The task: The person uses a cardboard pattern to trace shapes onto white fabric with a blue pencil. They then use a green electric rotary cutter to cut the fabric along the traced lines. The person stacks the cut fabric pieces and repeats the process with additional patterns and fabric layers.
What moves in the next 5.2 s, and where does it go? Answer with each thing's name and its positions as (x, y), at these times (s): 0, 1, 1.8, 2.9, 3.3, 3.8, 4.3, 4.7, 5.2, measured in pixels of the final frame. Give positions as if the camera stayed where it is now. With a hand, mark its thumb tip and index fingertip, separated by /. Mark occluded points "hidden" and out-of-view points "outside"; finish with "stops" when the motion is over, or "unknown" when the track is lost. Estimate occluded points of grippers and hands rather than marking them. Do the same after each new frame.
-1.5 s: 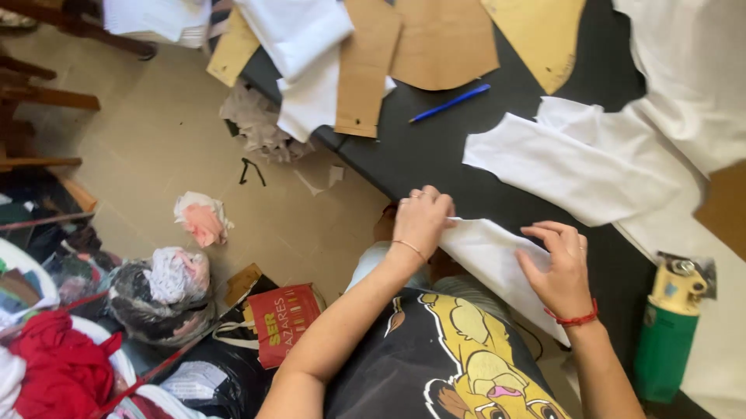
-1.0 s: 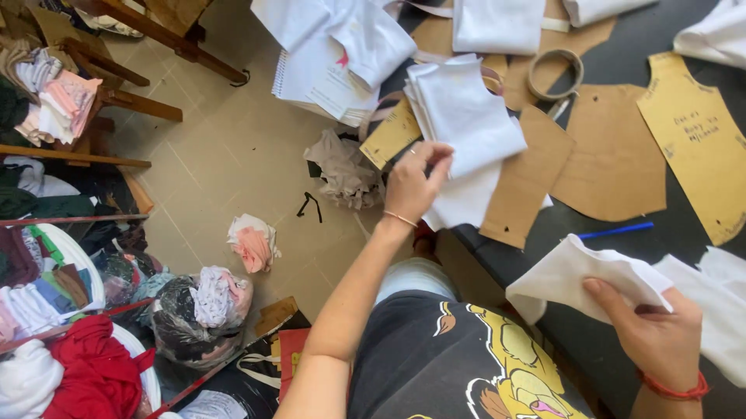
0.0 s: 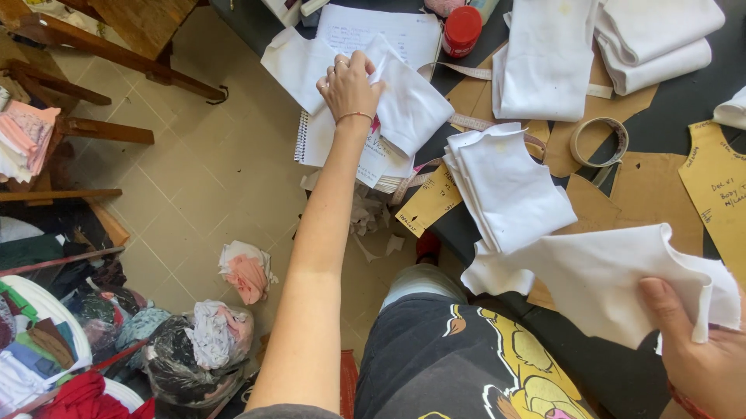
yellow cardboard bodysuit pattern: (719, 192) (719, 192) (719, 192) (719, 192) (688, 219) outside (668, 386) (673, 391) (675, 390)
white fabric bodysuit piece: (618, 279) (429, 99) (387, 104) stops
white fabric bodysuit piece: (721, 354) (721, 354) (721, 354) (609, 353) (576, 341) (569, 287) stops
folded white fabric bundle: (408, 102) (439, 162) hidden hidden hidden hidden hidden hidden hidden
left hand: (380, 85)/(367, 74) (472, 192)/(475, 204) (582, 163)/(605, 155) (679, 364)/(694, 387) (666, 350)/(673, 345) (672, 345)/(669, 340) (654, 353)/(658, 342) (660, 359)/(665, 349) (666, 357)/(676, 353)
right hand: (653, 279)/(670, 269) (479, 135)/(503, 116) (687, 374)/(697, 363) outside (725, 260)/outside outside outside outside outside

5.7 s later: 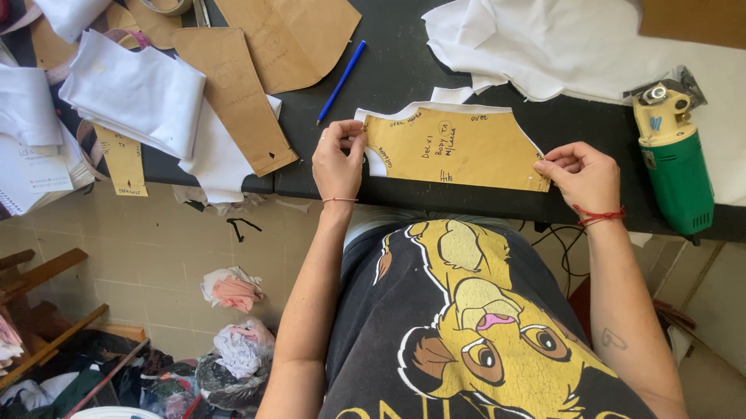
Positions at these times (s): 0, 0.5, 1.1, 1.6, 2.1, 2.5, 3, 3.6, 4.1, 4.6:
yellow cardboard bodysuit pattern: (452, 148) (450, 150) (445, 152) (437, 151) (434, 152) (426, 150) (433, 147) (434, 154) (430, 155) (428, 149)
blue pen: (342, 81) (342, 81) (342, 81) (342, 81) (370, 54) (384, 123) (376, 140) (361, 128) (357, 99) (381, 92)
left hand: (360, 137)/(360, 129) (437, 167)/(454, 150) (457, 173)/(467, 143) (445, 175)/(453, 148) (431, 174)/(446, 153) (438, 186)/(450, 164) (437, 187)/(450, 163) (437, 185)/(451, 162) (434, 188)/(449, 165) (431, 188)/(448, 162)
right hand: (536, 164)/(547, 160) (532, 164)/(543, 159) (499, 117)/(493, 113) (407, 59)/(405, 23) (373, 80)/(365, 53) (363, 139)/(356, 134) (364, 164)/(364, 158) (354, 155)/(357, 151) (342, 125)/(340, 121) (361, 105)/(357, 102)

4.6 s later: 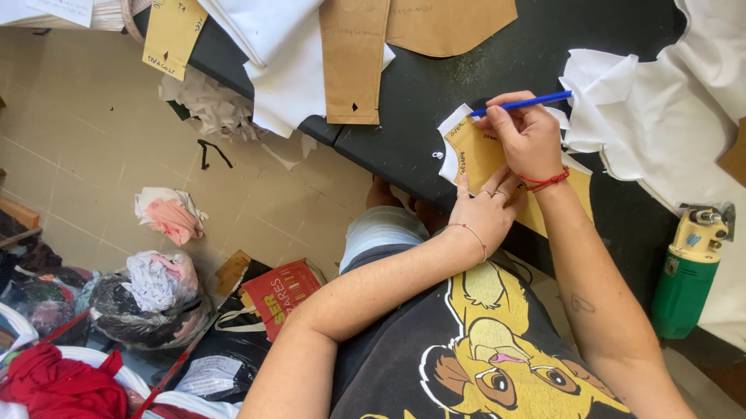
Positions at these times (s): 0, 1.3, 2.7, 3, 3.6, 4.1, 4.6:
yellow cardboard bodysuit pattern: (515, 177) (513, 176) (645, 87) stops
blue pen: (521, 104) (610, 182) (639, 230) stops
green electric rotary cutter: (688, 270) (688, 270) (619, 309) (468, 274) (457, 253) (474, 236) (495, 214)
white fabric bodysuit piece: (455, 122) (455, 122) (455, 122) (455, 122) (530, 178) (525, 177) (529, 172)
left hand: (501, 215)/(525, 197) (497, 217)/(527, 197) (465, 170)/(468, 172) (453, 177)/(450, 174) (444, 163)/(432, 169) (438, 157)/(429, 168) (431, 153)/(430, 168)
right hand: (494, 106)/(489, 101) (585, 165)/(584, 159) (610, 318)/(607, 295) (445, 271)/(473, 269) (428, 235)/(463, 245) (443, 221)/(478, 224) (463, 211)/(498, 196)

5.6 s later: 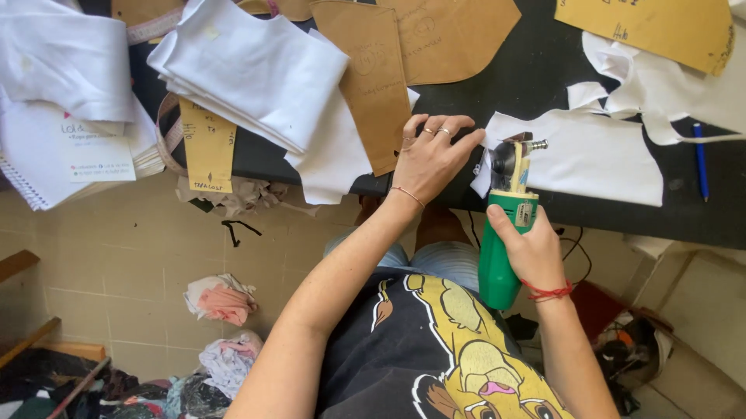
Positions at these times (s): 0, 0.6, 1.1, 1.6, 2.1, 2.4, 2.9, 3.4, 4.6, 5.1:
green electric rotary cutter: (508, 221) (501, 211) (517, 176) (669, 245) (733, 274) (695, 276) (682, 273) (673, 257) (652, 218) (645, 197)
white fabric bodysuit piece: (577, 157) (590, 156) (598, 157) (575, 161) (578, 202) (575, 191) (555, 178) stops
short curved white fabric scrap: (481, 175) (484, 147) (481, 150) (483, 156) stops
left hand: (468, 137)/(480, 135) (469, 140)/(481, 140) (471, 140)/(479, 140) (572, 229)/(585, 218) (568, 258)/(575, 260) (571, 227)/(577, 219) (591, 223)/(562, 178) stops
right hand: (484, 210)/(513, 215) (484, 182)/(514, 197) (500, 147)/(521, 162) (661, 243)/(655, 230) (717, 278)/(720, 253) (677, 281)/(687, 266) (657, 277)/(672, 256) (651, 261)/(666, 242) (629, 218)/(639, 205) (622, 195)/(635, 189)

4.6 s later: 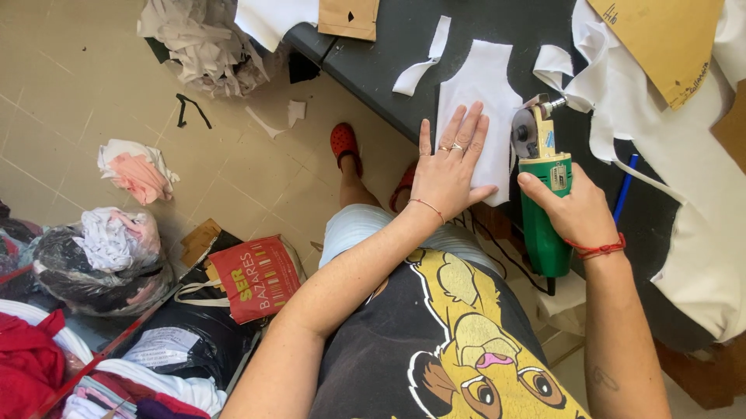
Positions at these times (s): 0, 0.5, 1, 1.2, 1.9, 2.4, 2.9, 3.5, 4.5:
green electric rotary cutter: (544, 192) (548, 168) (580, 153) (583, 149) (567, 141) (545, 141) (538, 125) (551, 54) (588, 204)
white fabric bodysuit piece: (480, 116) (480, 119) (484, 124) (485, 122) (484, 122) (484, 124) (485, 124) (485, 127) (496, 134)
left hand: (494, 188)/(485, 118) (494, 188)/(485, 117) (480, 139)/(482, 94) (481, 138)/(482, 92) (482, 137)/(484, 90) (480, 141)/(482, 70) (480, 143)/(484, 58) (478, 146)/(485, 57) (500, 126)/(480, 99)
right hand: (524, 178)/(541, 181) (528, 152)/(545, 162) (557, 163)/(571, 133) (558, 157)/(570, 117) (539, 148)/(556, 121) (519, 134)/(542, 133) (513, 107)/(529, 119) (528, 49)/(553, 59) (568, 227)/(626, 216)

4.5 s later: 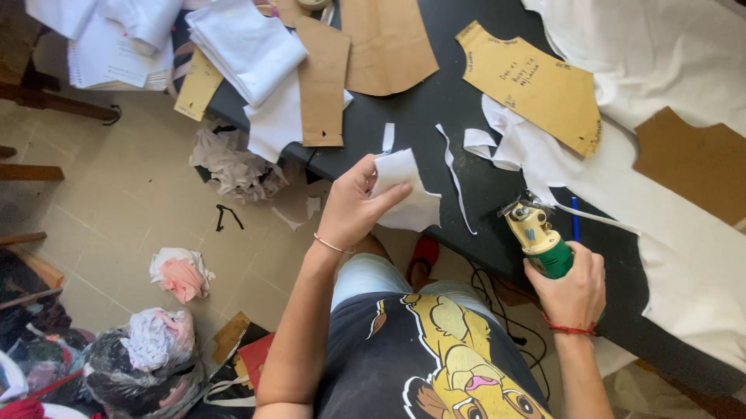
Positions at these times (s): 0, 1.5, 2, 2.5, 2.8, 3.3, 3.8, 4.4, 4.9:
yellow cardboard bodysuit pattern: (532, 85) (532, 85) (532, 85) (532, 85) (532, 85) (532, 85) (532, 85) (532, 85) (532, 113)
green electric rotary cutter: (541, 242) hidden hidden hidden hidden (523, 217) stops
white fabric bodysuit piece: (406, 192) (377, 88) (378, 85) (382, 70) (403, 33) (276, 72) (292, 60) outside outside
small folded white fabric piece: hidden outside outside outside (206, 1) outside hidden hidden hidden
left hand: (408, 186)/(395, 172) (65, 4)/outside outside (231, 41)/(211, 10) (229, 31)/(213, 19) (231, 117)/(223, 109) (245, 55)/(233, 20) outside (261, 31)/(269, 12)
right hand: (524, 263)/(567, 246) (316, 47)/(332, 36) (326, 28)/(345, 10) (333, 11)/outside outside (201, 63)/(199, 68) (258, 23)/outside (326, 88)/(333, 78) (516, 83)/(579, 59)

